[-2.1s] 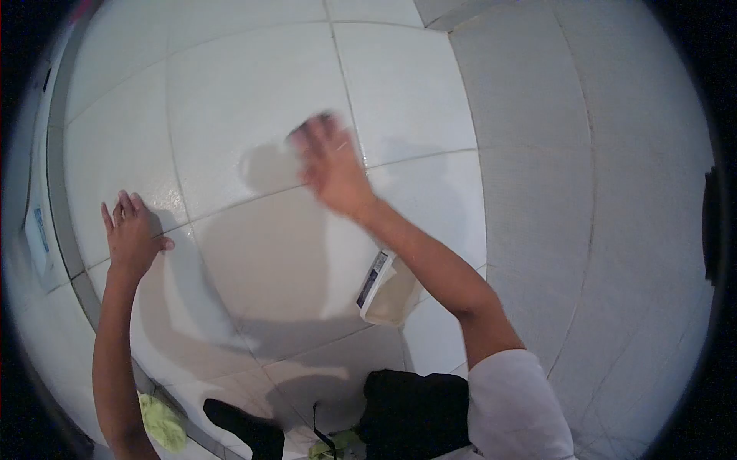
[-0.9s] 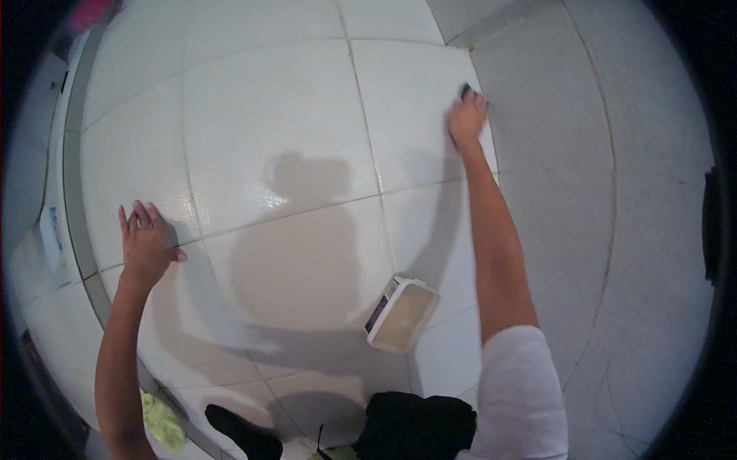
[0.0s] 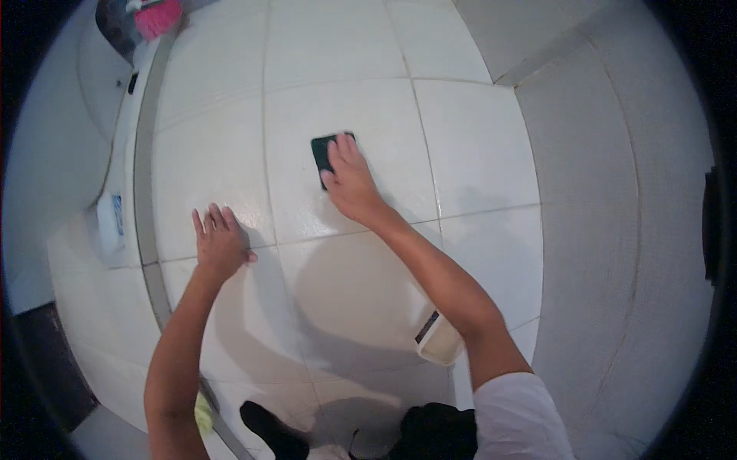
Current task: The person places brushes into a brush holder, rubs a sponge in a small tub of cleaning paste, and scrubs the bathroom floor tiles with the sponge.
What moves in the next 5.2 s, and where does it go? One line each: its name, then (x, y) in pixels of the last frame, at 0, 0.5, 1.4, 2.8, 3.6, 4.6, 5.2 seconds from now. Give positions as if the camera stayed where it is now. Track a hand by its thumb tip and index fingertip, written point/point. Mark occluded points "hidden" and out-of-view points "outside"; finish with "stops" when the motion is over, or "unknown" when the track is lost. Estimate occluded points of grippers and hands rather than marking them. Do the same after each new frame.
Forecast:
dark green scouring sponge: (333, 156) (373, 129) (465, 134) (229, 120) (311, 169) (180, 146) (177, 238)
left hand: (251, 258)/(221, 208) (392, 144)/(383, 115) (468, 152)/(473, 136) (246, 125)/(237, 115) (334, 180)/(315, 154) (197, 147)/(183, 135) (187, 246)/(174, 227)
right hand: (326, 172)/(330, 142) (486, 227)/(501, 200) unknown

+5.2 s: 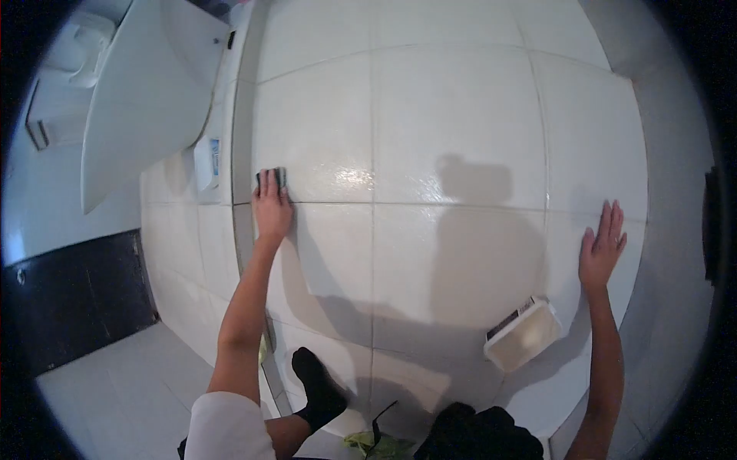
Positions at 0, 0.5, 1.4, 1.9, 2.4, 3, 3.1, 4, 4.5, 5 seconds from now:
dark green scouring sponge: (272, 182) (466, 259) (575, 367) (474, 248) (407, 252) (376, 283) (377, 285) (374, 341) (409, 295) (414, 220)
white tub of cleaning paste: (522, 335) (522, 335) (503, 329) (358, 280) (339, 305) (348, 319) (345, 321) (337, 295) (327, 253) (360, 312)
left hand: (282, 191)/(271, 171) (456, 261)/(455, 239) (488, 319)/(497, 298) (319, 255)/(351, 237) (304, 290)/(325, 259) (321, 298)/(340, 266) (321, 300)/(340, 269) (309, 311)/(315, 257) (299, 261)/(307, 220) (330, 306)/(343, 278)
right hand: (592, 230)/(608, 202) (559, 280)/(572, 252) (593, 366)/(581, 340) (478, 302)/(462, 256) (405, 272)/(418, 243) (387, 300)/(377, 285) (388, 304)/(385, 289) (384, 359)/(381, 343) (411, 317)/(416, 295) (432, 244)/(396, 224)

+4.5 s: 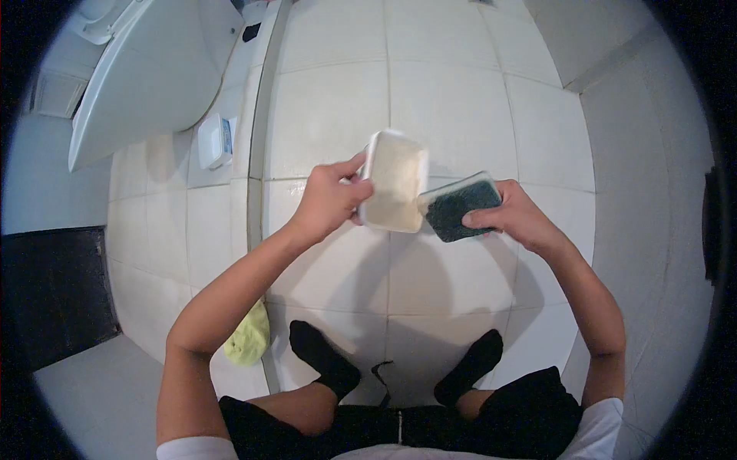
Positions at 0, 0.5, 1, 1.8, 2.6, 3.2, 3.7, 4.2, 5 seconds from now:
dark green scouring sponge: (461, 207) (428, 184) (422, 113) (486, 103) (499, 102) (485, 134) (489, 93) (476, 78) (393, 48)
white tub of cleaning paste: (393, 182) (384, 272) stops
left hand: (372, 185)/(368, 161) (357, 265)/(361, 242) (326, 187)/(323, 158) stops
right hand: (467, 222)/(463, 209) (442, 203)/(414, 186) (422, 129)/(416, 104) (469, 110)/(478, 96) (490, 108)/(493, 93) (472, 136)/(475, 117) (470, 92)/(485, 82) (458, 84)/(466, 68) (379, 58)/(382, 43)

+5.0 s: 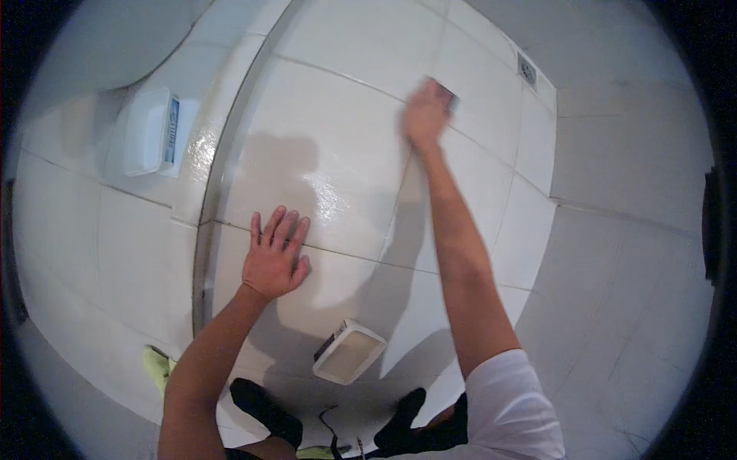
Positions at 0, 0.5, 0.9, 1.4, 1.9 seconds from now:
dark green scouring sponge: (438, 99) (388, 135) (380, 141) (377, 141) (383, 106)
right hand: (415, 101)/(428, 84) (364, 148)/(370, 120) (360, 152)/(364, 125) (353, 149)/(359, 123) (353, 118)/(360, 91)

